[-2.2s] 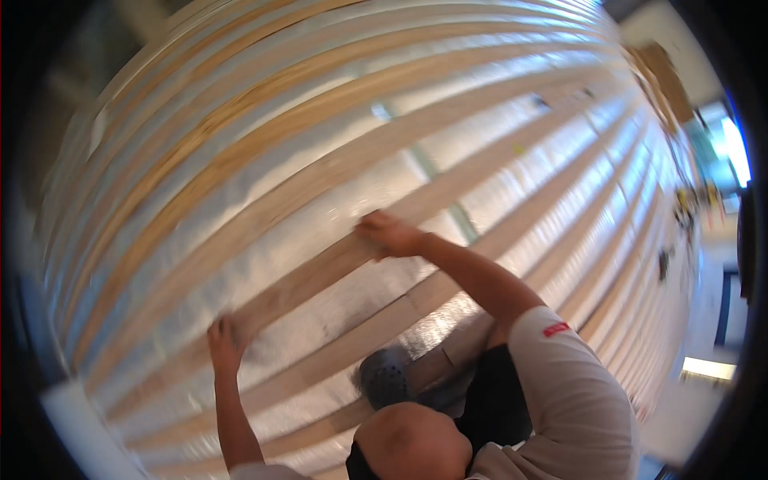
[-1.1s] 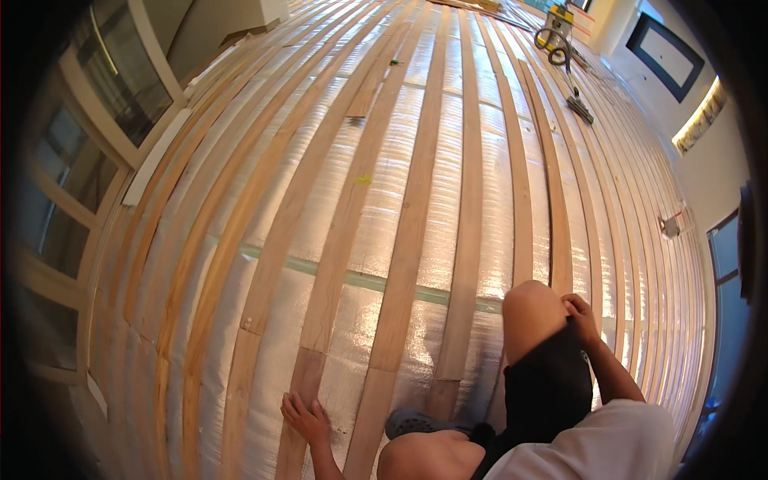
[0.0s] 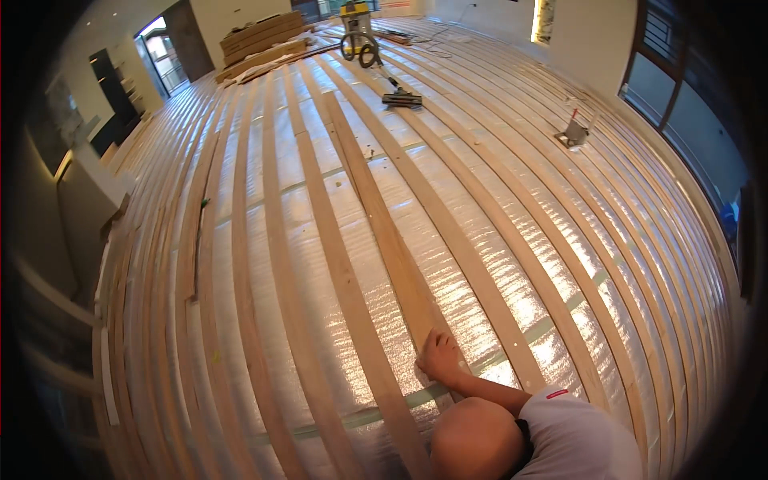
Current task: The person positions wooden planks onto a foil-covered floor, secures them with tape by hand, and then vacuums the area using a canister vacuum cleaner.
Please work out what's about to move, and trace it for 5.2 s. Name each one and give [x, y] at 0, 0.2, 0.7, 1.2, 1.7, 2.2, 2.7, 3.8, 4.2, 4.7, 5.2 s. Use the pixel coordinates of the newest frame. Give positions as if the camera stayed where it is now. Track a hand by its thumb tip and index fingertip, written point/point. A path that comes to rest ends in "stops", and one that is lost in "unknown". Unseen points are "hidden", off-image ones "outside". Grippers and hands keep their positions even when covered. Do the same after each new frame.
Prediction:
long wide wooden plank: [382, 216] [376, 211] [326, 70] [190, 73] [128, 40] [150, 65] [153, 157] [157, 167] [136, 82] [148, 75] [188, 45]
green utility knife: [205, 202] [205, 202] [205, 202] [205, 202] [205, 202] [205, 202] [205, 202] [213, 208] [182, 133] [164, 121] [184, 68]
left hand: outside outside/[213, 470] [310, 374]/[334, 375] [142, 308]/[149, 333] [57, 176]/[56, 204] [37, 186]/[32, 207] [132, 261]/[124, 263] [176, 257]/[163, 260] [117, 144]/[106, 161] [105, 98]/[97, 110] [130, 84]/[127, 93]
right hand: [421, 360]/[438, 332] [444, 349]/[462, 315] [398, 226]/[430, 231] [198, 281]/[206, 331] [250, 154]/[267, 169] [212, 136]/[217, 147] [197, 184]/[199, 187] [220, 207]/[225, 209] [183, 143]/[179, 148] [153, 134]/[152, 137] [177, 75]/[176, 81]

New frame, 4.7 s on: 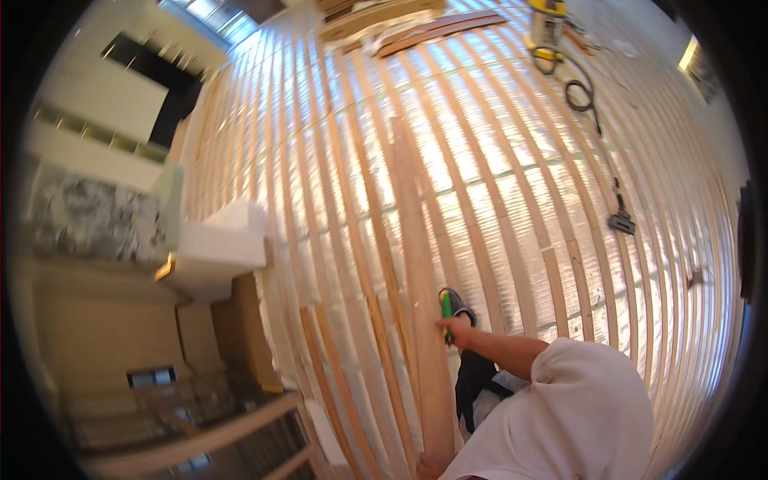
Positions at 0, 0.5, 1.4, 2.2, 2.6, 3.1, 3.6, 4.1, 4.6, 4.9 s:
long wide wooden plank: [421, 288] [414, 128] [424, 15] outside outside outside outside outside [499, 9] [499, 9]
green utility knife: [446, 314] [428, 194] [432, 41] [509, 68] outside outside outside [533, 19] [530, 29] [523, 22]
left hand: [455, 433]/[419, 427] [393, 318]/[371, 310] [356, 81]/[352, 95] outside outside outside outside [506, 10]/[508, 14] [499, 27]/[497, 27] [477, 16]/[477, 17]
right hand: [428, 326]/[428, 330] [412, 199]/[408, 203] [423, 40]/[421, 45] [502, 74]/[504, 78] [531, 1]/[533, 5] outside outside [530, 20]/[532, 24] [528, 29]/[530, 33] [524, 18]/[525, 22]

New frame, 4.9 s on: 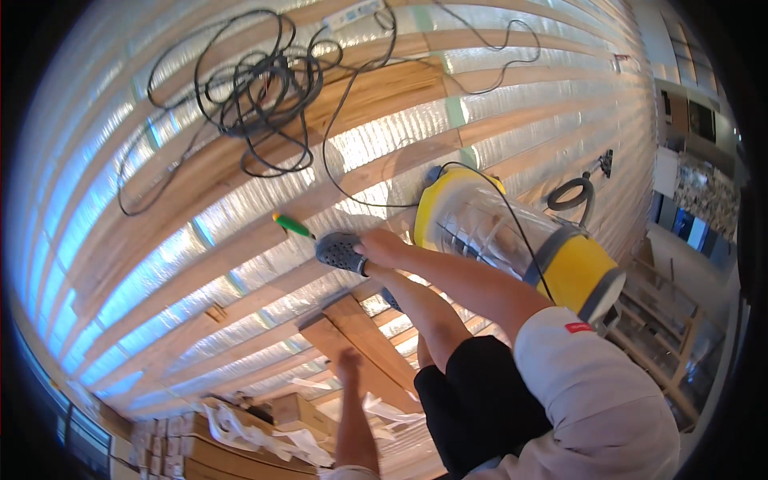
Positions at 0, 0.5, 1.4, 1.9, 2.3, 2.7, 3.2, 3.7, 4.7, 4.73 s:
gray ribbed vacuum hose: [571, 194] [571, 194] [571, 194] [571, 194] [569, 200] [626, 263] [654, 305] [658, 282] [486, 300] [487, 291]
metal vacuum wand with floor head: [599, 164] [599, 164] [599, 164] [599, 164] [599, 164] [615, 188] [636, 226] [636, 246] [512, 200] [514, 198]
left hand: [351, 355]/[351, 352] [389, 427]/[392, 422] [585, 304]/[589, 281] [547, 319]/[570, 310] [561, 314]/[576, 310] [530, 323]/[551, 314] [584, 262]/[584, 246] [667, 271]/[659, 266] [551, 380]/[543, 386] [549, 376]/[541, 382]
right hand: [356, 253]/[362, 244] [612, 297]/[625, 284] [559, 355]/[552, 356] [568, 231]/[562, 233] [576, 183]/[571, 186] [621, 245]/[617, 247] [654, 284]/[649, 282] [655, 300]/[644, 292] [516, 202]/[510, 208] [515, 196]/[510, 204]

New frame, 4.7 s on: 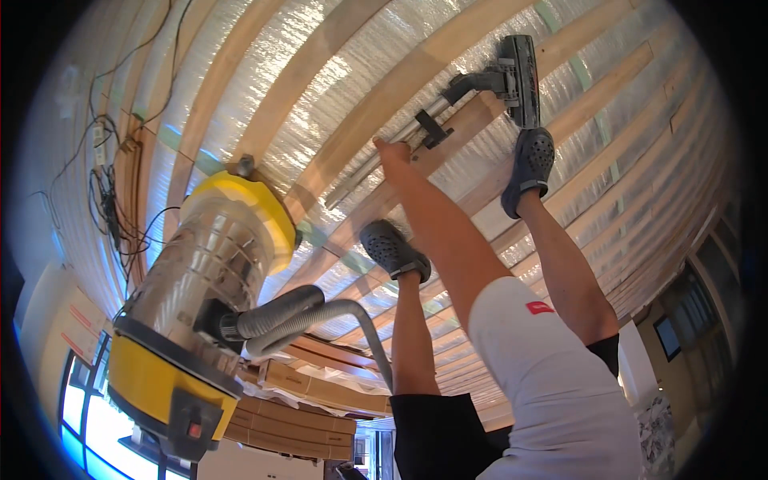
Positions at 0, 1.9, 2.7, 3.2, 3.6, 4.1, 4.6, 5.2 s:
metal vacuum wand with floor head: [436, 118] [642, 405] hidden hidden hidden hidden hidden hidden
right hand: [375, 137]/[390, 147] [591, 384]/[590, 390] unknown

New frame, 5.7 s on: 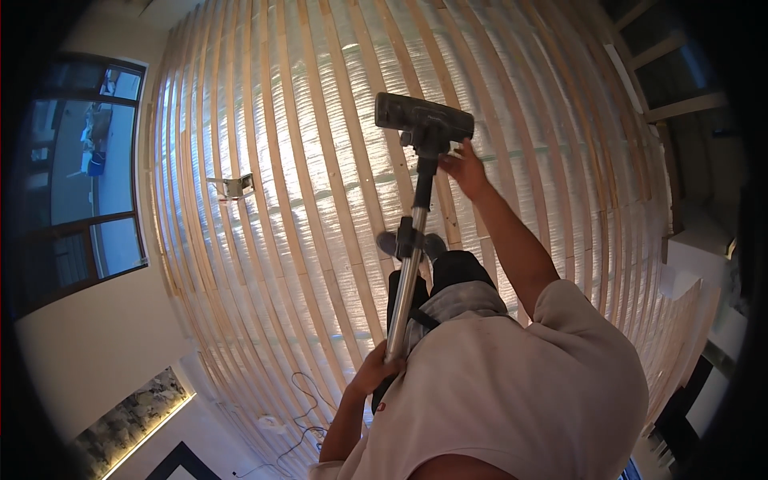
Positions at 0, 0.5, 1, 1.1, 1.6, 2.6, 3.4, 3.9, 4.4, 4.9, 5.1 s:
gray ribbed vacuum hose: [382, 394] [389, 252] [420, 197] [421, 194] [420, 148] [443, 157] [496, 270] [506, 305] [472, 251] [432, 171] [421, 146]
metal vacuum wand with floor head: [418, 222] [392, 118] [400, 102] [404, 98] [391, 65] [402, 64] [431, 140] [451, 184] [434, 151] [396, 60] [394, 56]
left hand: [403, 360]/[402, 347] [403, 169]/[406, 173] [418, 187]/[418, 192] [431, 204]/[420, 203] [429, 148]/[421, 153] [452, 158]/[444, 162] [507, 267]/[491, 264] [509, 314]/[494, 311] [478, 263]/[464, 269] [441, 169]/[426, 173] [427, 142]/[414, 148]
right hand: [464, 144]/[448, 147] [408, 194]/[402, 208] [416, 139]/[422, 142] [415, 135]/[420, 139] [403, 86]/[405, 89] [423, 89]/[425, 92] [449, 174]/[452, 181] [470, 227]/[477, 233] [447, 179]/[452, 185] [412, 85]/[415, 86] [403, 77]/[405, 77]

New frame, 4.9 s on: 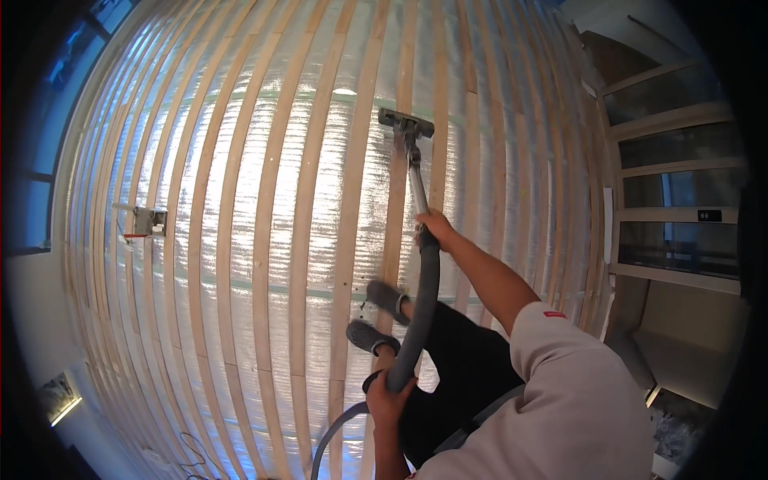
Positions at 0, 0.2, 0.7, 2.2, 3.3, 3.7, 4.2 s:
gray ribbed vacuum hose: [402, 372] [397, 322] [399, 194] [402, 412] [380, 152] [385, 166] [353, 331]
metal vacuum wand with floor head: [414, 166] [410, 150] [407, 73] [353, 218] [372, 53] [373, 57] [360, 155]
left hand: [415, 380]/[393, 372] [409, 328]/[388, 323] [412, 207]/[394, 208] [415, 413]/[398, 409] [383, 146]/[367, 145] [389, 156]/[371, 158] [346, 325]/[329, 324]
right hand: [418, 216]/[421, 216] [408, 188]/[410, 187] [410, 99]/[412, 100] [369, 270]/[373, 271] [375, 71]/[378, 75] [378, 80]/[382, 82] [362, 204]/[367, 199]

